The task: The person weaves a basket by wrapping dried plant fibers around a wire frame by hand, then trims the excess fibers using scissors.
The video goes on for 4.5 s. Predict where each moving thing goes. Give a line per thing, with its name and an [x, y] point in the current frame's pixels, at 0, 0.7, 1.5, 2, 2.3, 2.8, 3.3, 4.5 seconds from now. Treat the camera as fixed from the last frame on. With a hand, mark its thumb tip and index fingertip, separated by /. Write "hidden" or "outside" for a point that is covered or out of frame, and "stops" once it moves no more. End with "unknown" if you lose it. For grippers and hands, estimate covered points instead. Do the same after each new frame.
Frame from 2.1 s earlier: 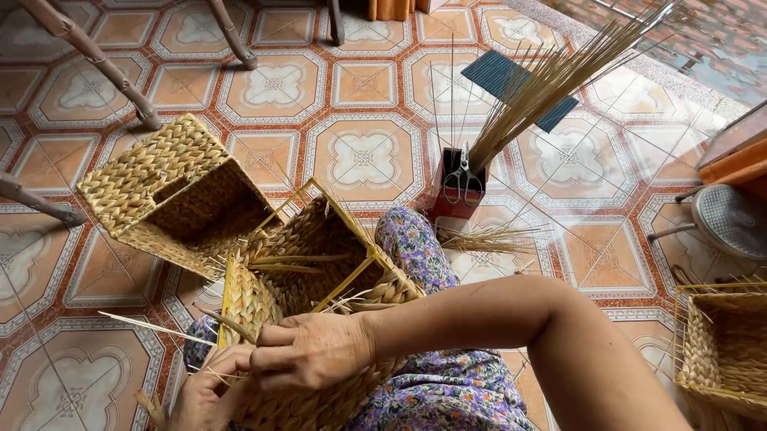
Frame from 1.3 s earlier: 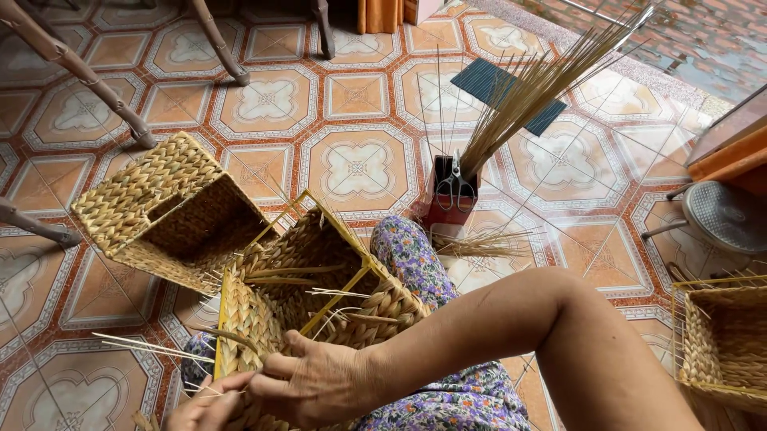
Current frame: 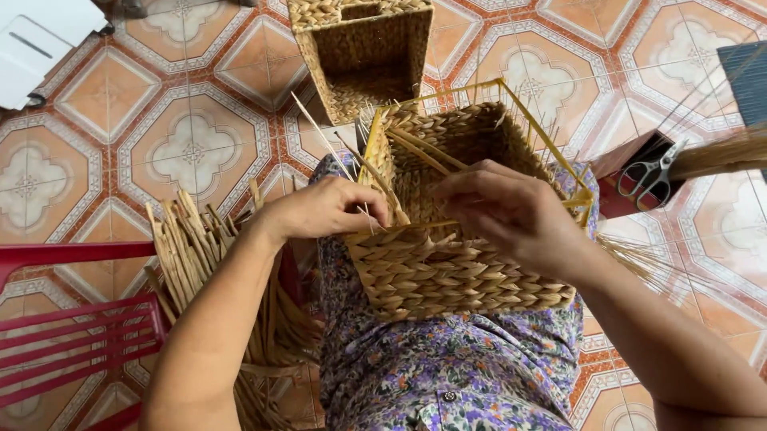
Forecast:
woven basket with yellow wire frame: [467, 210] [482, 214] [454, 203] [417, 227] [411, 229] [421, 224] [437, 210] [446, 210]
black-handled scissors: [653, 175] [653, 175] [559, 204] [511, 219] [491, 219] [508, 206] [447, 295] [450, 195]
left hand: [378, 224]/[383, 218] [397, 254]/[399, 262] [287, 230]/[296, 226] [368, 221]/[367, 212] [366, 231]/[367, 220] [290, 186]/[275, 166] [364, 249]/[370, 236] [373, 219]/[376, 219]
right hand: [465, 214]/[449, 200] [684, 204]/[691, 200] unknown

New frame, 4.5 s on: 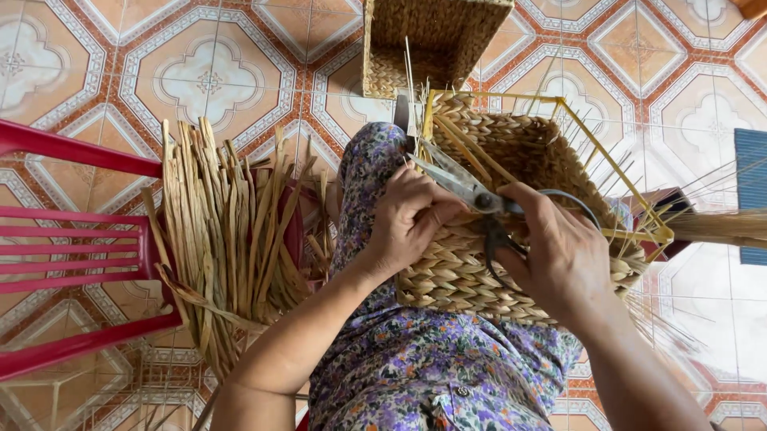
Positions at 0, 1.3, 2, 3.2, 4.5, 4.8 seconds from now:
woven basket with yellow wire frame: [521, 215] [488, 189] [486, 199] [441, 195] [465, 190] [483, 186]
black-handled scissors: [491, 206] [644, 158] [632, 164] [624, 159] [645, 171] [687, 234]
left hand: [457, 205]/[455, 206] [371, 174]/[360, 155] [384, 194]/[348, 156] [594, 111]/[586, 117] [479, 147]/[464, 143] [490, 146]/[485, 130]
right hand: [493, 248]/[521, 192] [631, 164]/[616, 156] [617, 169]/[606, 161] [589, 171]/[598, 161] [616, 181]/[620, 172] [661, 256]/[667, 224]

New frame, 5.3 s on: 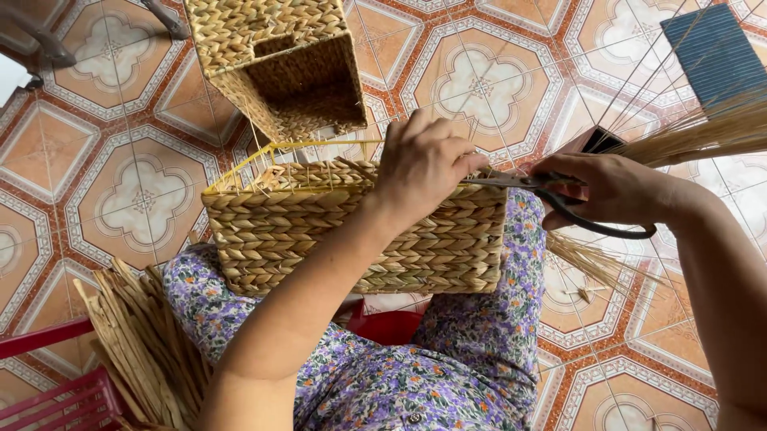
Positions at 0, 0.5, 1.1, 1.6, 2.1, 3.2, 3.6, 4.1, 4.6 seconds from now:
black-handled scissors: [545, 189] [540, 187] [517, 185] [507, 184] [623, 154] [537, 234] [515, 197] [477, 183] [496, 168]
left hand: [486, 166]/[468, 153] [493, 157]/[478, 155] [466, 161]/[439, 161] [460, 147]/[437, 155] [456, 179]/[465, 167] [379, 175]/[369, 156] [365, 119]/[361, 111] [421, 163]/[417, 157] [401, 145]/[389, 145]
right hand: [539, 231]/[527, 177] [536, 219]/[523, 177] [515, 226]/[508, 173] [502, 213]/[494, 179] [575, 195]/[586, 167] [534, 267]/[542, 219] [507, 233]/[515, 186] [473, 217]/[466, 167] [490, 206]/[493, 163]

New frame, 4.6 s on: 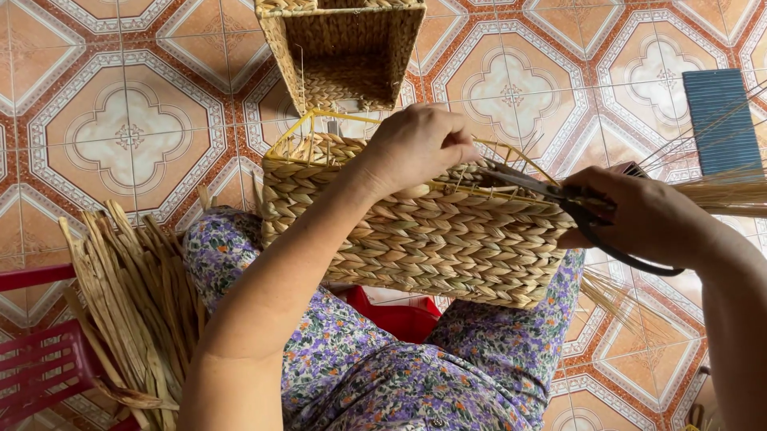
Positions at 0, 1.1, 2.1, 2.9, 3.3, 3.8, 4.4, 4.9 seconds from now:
woven basket with yellow wire frame: [413, 221] [412, 221] [407, 219] [408, 224] [398, 229] [412, 227] [401, 228] [402, 228]
black-handled scissors: [568, 201] [494, 187] [483, 173] [456, 166] [440, 188] [435, 211] [401, 195] [430, 188]
left hand: [477, 157]/[461, 153] [417, 155]/[404, 147] [385, 119]/[368, 110] [352, 100]/[344, 110] [335, 160]/[324, 163] [337, 166]/[328, 166] [323, 169]/[319, 167] [319, 130]/[314, 119]
right hand: [555, 238]/[562, 194] [485, 234]/[493, 177] [468, 212]/[480, 167] [443, 207]/[454, 163] [429, 232]/[451, 183] [426, 253]/[442, 200] [410, 226]/[415, 185] [422, 238]/[441, 176]

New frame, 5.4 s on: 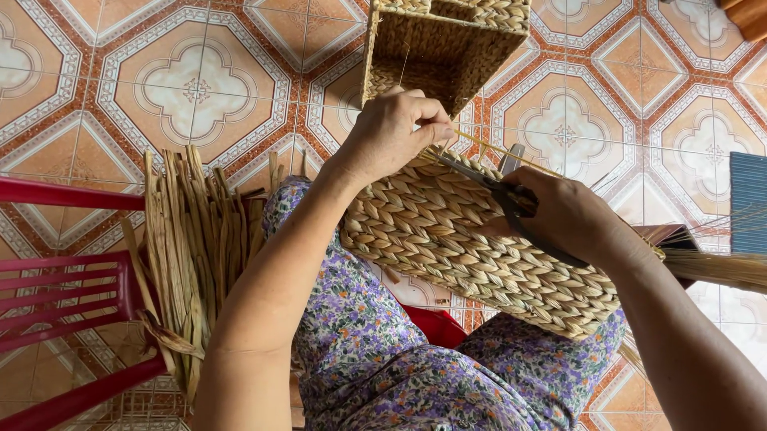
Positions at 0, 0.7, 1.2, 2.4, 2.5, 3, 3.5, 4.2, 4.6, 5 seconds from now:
woven basket with yellow wire frame: [491, 237] [494, 238] [496, 241] [490, 237] [491, 236] [492, 238] [496, 235] [512, 237] [516, 238] [523, 241]
black-handled scissors: [503, 194] [503, 198] [493, 185] [469, 173] [471, 173] [468, 167] [488, 155] [434, 232] [437, 258] [465, 259]
left hand: [455, 135]/[442, 135] [452, 136]/[442, 131] [444, 108]/[444, 104] [352, 138]/[359, 133] [352, 138]/[359, 132] [353, 138]/[360, 133] [358, 142]/[363, 134] [418, 169]/[417, 159] [421, 166]/[421, 151] [437, 171]/[433, 146]
right hand: [485, 229]/[508, 190] [489, 225]/[501, 192] [479, 219]/[500, 182] [456, 201]/[479, 170] [457, 199]/[478, 169] [451, 193]/[481, 171] [469, 186]/[489, 164] [440, 242]/[436, 207] [450, 262]/[448, 233] [479, 267]/[477, 237]

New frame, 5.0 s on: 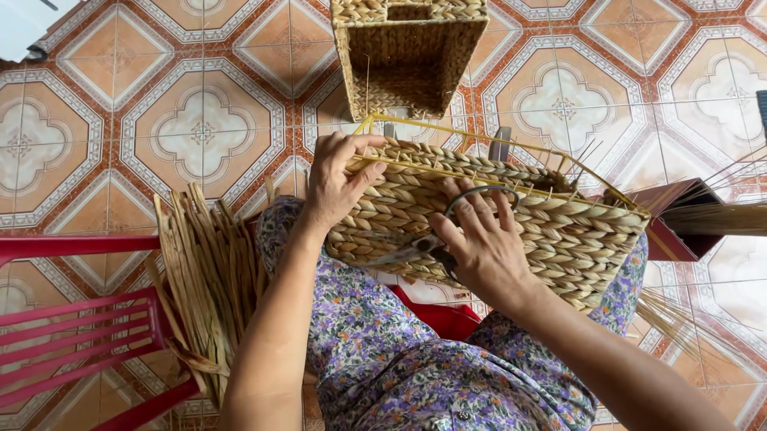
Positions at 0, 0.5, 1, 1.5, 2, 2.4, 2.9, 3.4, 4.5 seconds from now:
black-handled scissors: [431, 243] [428, 234] [498, 272] [532, 257] [559, 268] [564, 260] [566, 274] [574, 267] [604, 292]
left hand: [385, 165]/[378, 144] [381, 163]/[378, 151] [389, 152]/[372, 132] [524, 198]/[510, 191] [512, 196]/[504, 189] [506, 195]/[504, 190] [493, 177]/[511, 169] [510, 194]/[526, 173] [499, 186]/[497, 162]
right hand: [448, 249]/[437, 220] [444, 238]/[433, 208] [498, 271]/[500, 244] [532, 261]/[536, 233] [554, 271]/[565, 243] [569, 273]/[578, 235] [573, 286]/[577, 247] [562, 285]/[589, 257] [579, 294]/[605, 283]

